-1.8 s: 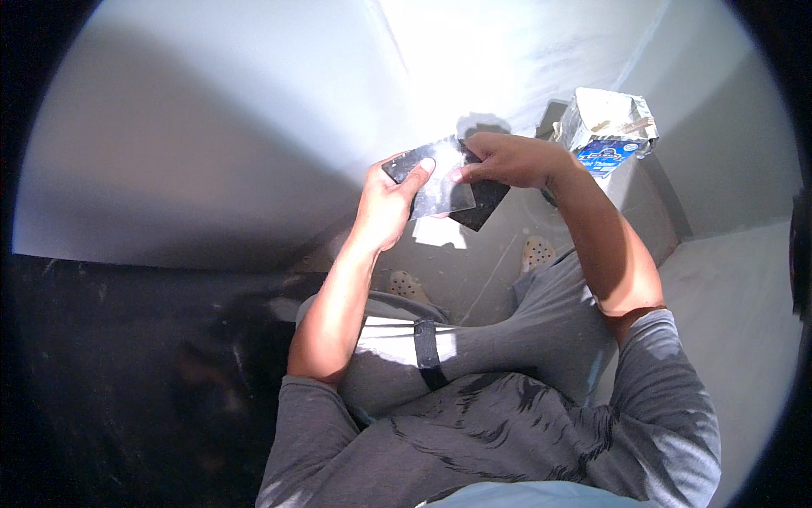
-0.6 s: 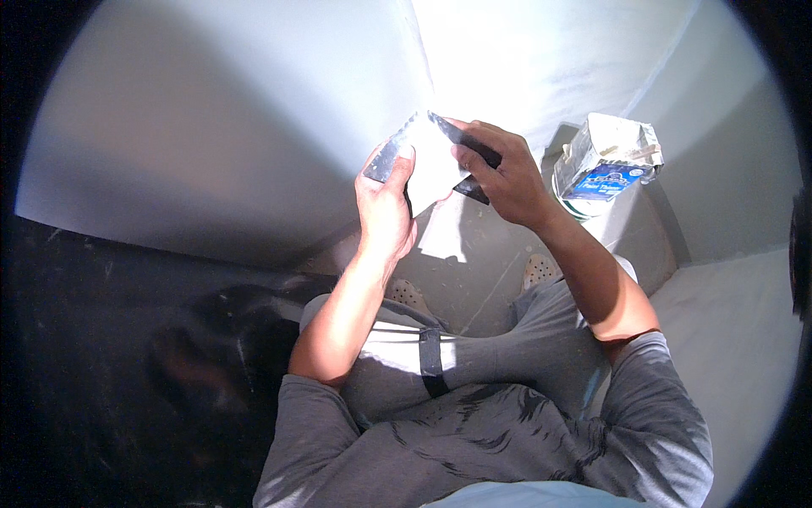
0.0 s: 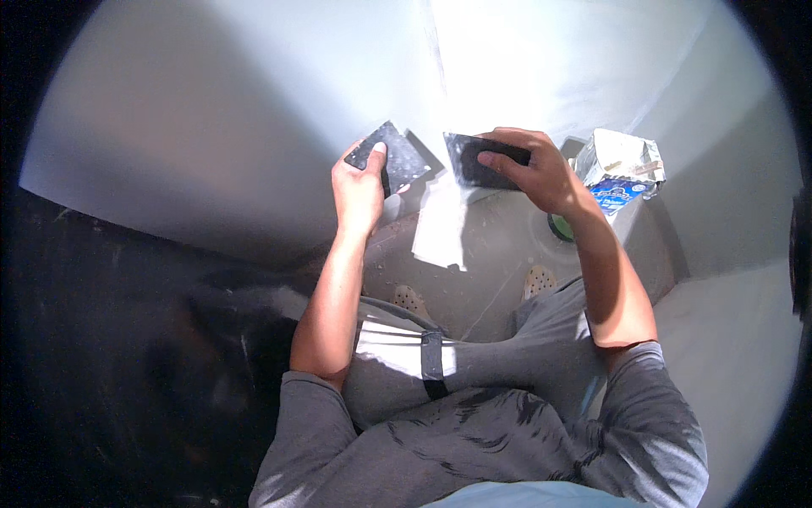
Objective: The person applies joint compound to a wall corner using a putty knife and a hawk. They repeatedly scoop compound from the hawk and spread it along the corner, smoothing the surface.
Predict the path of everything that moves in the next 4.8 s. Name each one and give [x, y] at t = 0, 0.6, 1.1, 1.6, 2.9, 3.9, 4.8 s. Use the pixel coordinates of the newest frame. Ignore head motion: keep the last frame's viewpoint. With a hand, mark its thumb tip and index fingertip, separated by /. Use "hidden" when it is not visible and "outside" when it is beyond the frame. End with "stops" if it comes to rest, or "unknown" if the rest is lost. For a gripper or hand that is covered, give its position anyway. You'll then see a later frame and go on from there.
dark metal putty blade: [391, 159] [394, 168] [445, 206] [460, 203] [523, 155] [539, 161] [563, 149]
dark metal putty blade: [485, 161] [497, 134] [506, 114] [526, 132] [688, 237] [636, 187] [730, 235]
wooden stir stick: [646, 168] [646, 168] [646, 168] [646, 168] [646, 168] [622, 148] [682, 160]
left hand: [380, 143]/[389, 144] [395, 153]/[414, 158] [442, 172]/[452, 209] [454, 158]/[455, 200] [515, 138]/[522, 140] [537, 148]/[524, 150] [546, 128]/[545, 143]
right hand: [481, 159]/[471, 144] [467, 177]/[455, 163] [530, 101]/[508, 104] [544, 103]/[504, 127] [677, 172]/[686, 163] [630, 138]/[640, 151] [741, 180]/[729, 179]

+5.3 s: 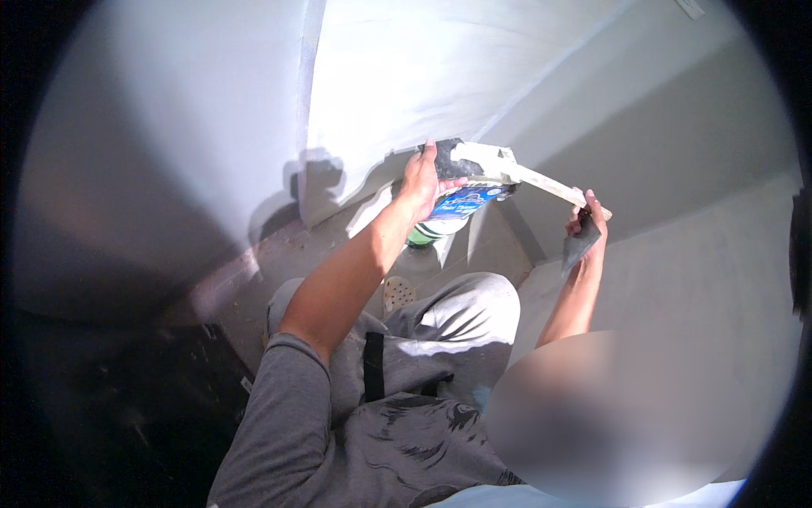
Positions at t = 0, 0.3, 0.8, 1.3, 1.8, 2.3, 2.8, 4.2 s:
dark metal putty blade: [454, 159] [448, 153] [424, 158] [390, 164] [294, 97] [385, 174] [360, 178] [302, 68]
dark metal putty blade: [580, 241] [591, 247] [615, 238] [553, 241] [385, 240] [447, 201] [514, 101] [425, 116]
wooden stir stick: [543, 183] [556, 184] [573, 168] [515, 187] stops
left hand: [428, 139]/[449, 149] [442, 143]/[441, 151] [404, 141]/[419, 153] [363, 156]/[380, 156] [304, 148]/[299, 99] [345, 218]/[404, 161] [336, 182]/[345, 158] [304, 81]/[305, 77]
right hand: [591, 191]/[577, 191] [602, 186]/[589, 186] [628, 171]/[613, 172] [565, 178]/[540, 194] [408, 232]/[383, 223] [481, 186]/[459, 189] [540, 113]/[514, 85] [428, 126]/[431, 101]

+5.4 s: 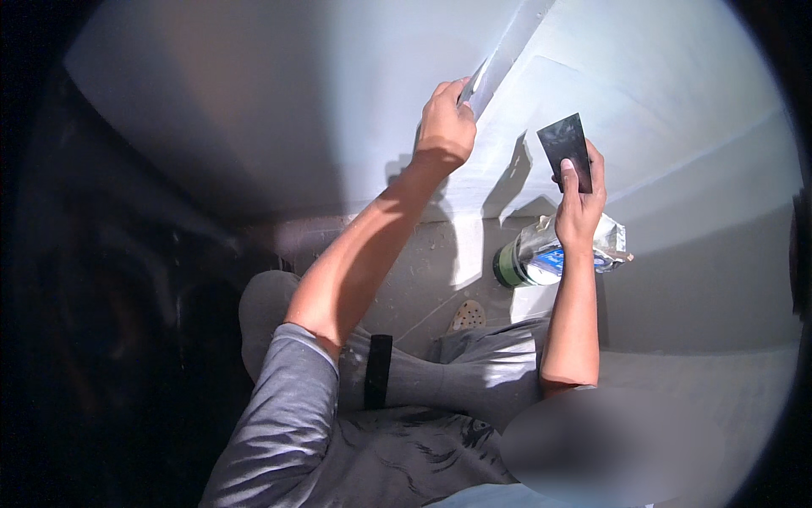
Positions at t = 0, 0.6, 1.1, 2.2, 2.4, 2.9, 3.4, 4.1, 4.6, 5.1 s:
dark metal putty blade: [473, 83] [489, 88] [470, 103] [458, 109] [464, 106] [491, 116] [462, 96] [459, 136] [454, 118] [467, 121]
left hand: [464, 101]/[466, 81] [478, 111]/[482, 84] [466, 123]/[467, 96] [449, 122]/[453, 103] [456, 120]/[457, 99] [483, 145]/[480, 108] [455, 113]/[455, 94] [452, 146]/[462, 127] [446, 131]/[447, 114] [460, 147]/[462, 117]
right hand: [570, 160]/[575, 140] [570, 159]/[577, 140] [574, 158]/[580, 139] [574, 159]/[583, 139] [576, 160]/[584, 141] [573, 159]/[581, 140] [574, 157]/[586, 140] stops

